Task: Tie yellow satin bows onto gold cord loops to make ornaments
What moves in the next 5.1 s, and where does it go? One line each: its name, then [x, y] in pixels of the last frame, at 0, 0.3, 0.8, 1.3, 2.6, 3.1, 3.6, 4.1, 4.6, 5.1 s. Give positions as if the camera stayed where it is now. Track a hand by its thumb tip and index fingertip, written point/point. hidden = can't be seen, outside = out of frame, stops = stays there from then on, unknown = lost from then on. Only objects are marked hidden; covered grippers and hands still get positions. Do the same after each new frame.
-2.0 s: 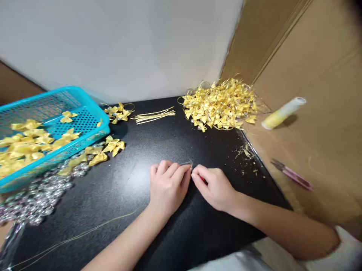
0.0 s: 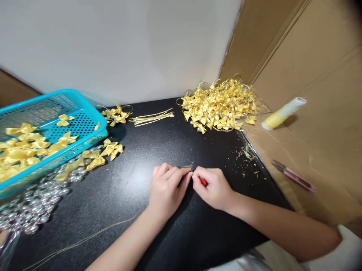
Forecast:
long thin gold cord: [96, 233] [94, 235] [94, 235] [79, 246] [79, 247] [88, 247] [71, 246] [149, 143] [160, 108] hidden
red needle threader: [203, 181] [204, 181] [203, 184] [204, 196] [202, 160] [197, 161] stops
left hand: [189, 172]/[190, 172] [187, 174]/[189, 174] [188, 176]/[189, 180] [180, 171]/[182, 175] [165, 163]/[168, 165] [186, 178]/[188, 177] [154, 161]/[158, 162] [112, 115]/[121, 115] unknown
right hand: [196, 176]/[203, 187] [195, 177]/[203, 188] [195, 179]/[205, 190] [197, 184]/[205, 195] [199, 162]/[197, 158] [187, 180]/[189, 183] [189, 213]/[193, 218] [190, 201]/[193, 208] [191, 186]/[193, 192] [205, 157]/[202, 153]

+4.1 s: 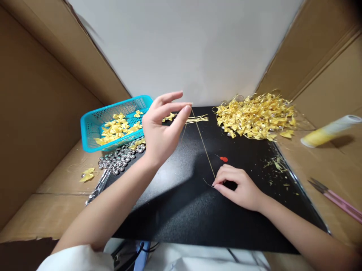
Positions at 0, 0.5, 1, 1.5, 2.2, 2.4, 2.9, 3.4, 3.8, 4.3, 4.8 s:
long thin gold cord: [198, 129] [214, 107] [215, 108] [235, 113] [228, 115] [227, 112] [226, 111] [193, 135] [178, 167] [202, 173] [214, 182]
left hand: [189, 108]/[193, 108] [237, 50]/[220, 53] [241, 24]/[224, 36] [261, 19]/[265, 36] [260, 16]/[261, 36] [259, 14]/[255, 36] [255, 10]/[245, 37] [156, 82]/[154, 87] [140, 151]/[137, 152] [150, 169]/[148, 172] [164, 168]/[160, 168]
right hand: [215, 184]/[216, 190] [218, 173]/[218, 178] [233, 153]/[230, 151] [222, 155]/[219, 151] [219, 159]/[215, 161] [216, 161]/[212, 163] [221, 165]/[212, 152] [216, 170]/[222, 180] [220, 175]/[229, 185] [259, 183]/[278, 197] [287, 206]/[303, 228]

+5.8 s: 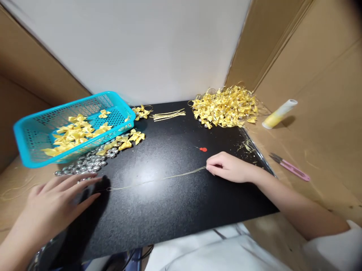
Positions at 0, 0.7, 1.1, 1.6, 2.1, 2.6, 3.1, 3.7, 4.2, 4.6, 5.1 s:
long thin gold cord: [158, 180] [143, 181] [153, 177] [155, 177] [156, 177] [156, 177] [155, 178] [194, 162] [185, 160] [172, 163] [177, 163]
left hand: [97, 190]/[103, 181] [201, 166]/[202, 177] [202, 167]/[204, 178] [203, 167]/[204, 178] [203, 166]/[203, 178] [202, 166]/[203, 177] [202, 167]/[203, 178] [190, 166]/[192, 175] [149, 178]/[151, 186] [123, 172]/[128, 173] [117, 181]/[120, 170]
right hand: [206, 168]/[221, 173] [210, 152]/[208, 157] [204, 165]/[203, 165] [207, 159]/[210, 164] [206, 162]/[202, 160] [204, 165]/[210, 164] [208, 162]/[207, 156] [213, 152]/[220, 163] [223, 138]/[229, 152] [214, 147]/[222, 159] [215, 150]/[221, 160]

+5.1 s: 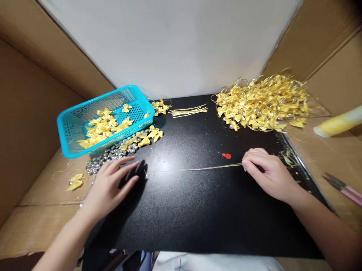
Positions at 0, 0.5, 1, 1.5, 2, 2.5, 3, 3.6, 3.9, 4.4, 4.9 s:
long thin gold cord: [195, 169] [198, 166] [198, 172] [195, 167] [179, 172] [181, 174] [176, 173] [174, 173] [177, 174] stops
left hand: [136, 178]/[139, 166] [137, 196]/[144, 176] [124, 200]/[134, 183] [133, 194]/[141, 173] [126, 191]/[130, 171] [124, 191]/[126, 170] [123, 190]/[125, 171] [122, 190]/[124, 170] [123, 190]/[126, 171] stops
right hand: [243, 161]/[251, 174] [247, 158]/[253, 171] [248, 156]/[254, 170] [245, 159]/[253, 172] [234, 169]/[242, 181] [233, 172]/[239, 177] [231, 176]/[219, 174] [235, 180]/[228, 180] [238, 178]/[231, 178] [235, 181]/[225, 179] [236, 178]/[226, 179]

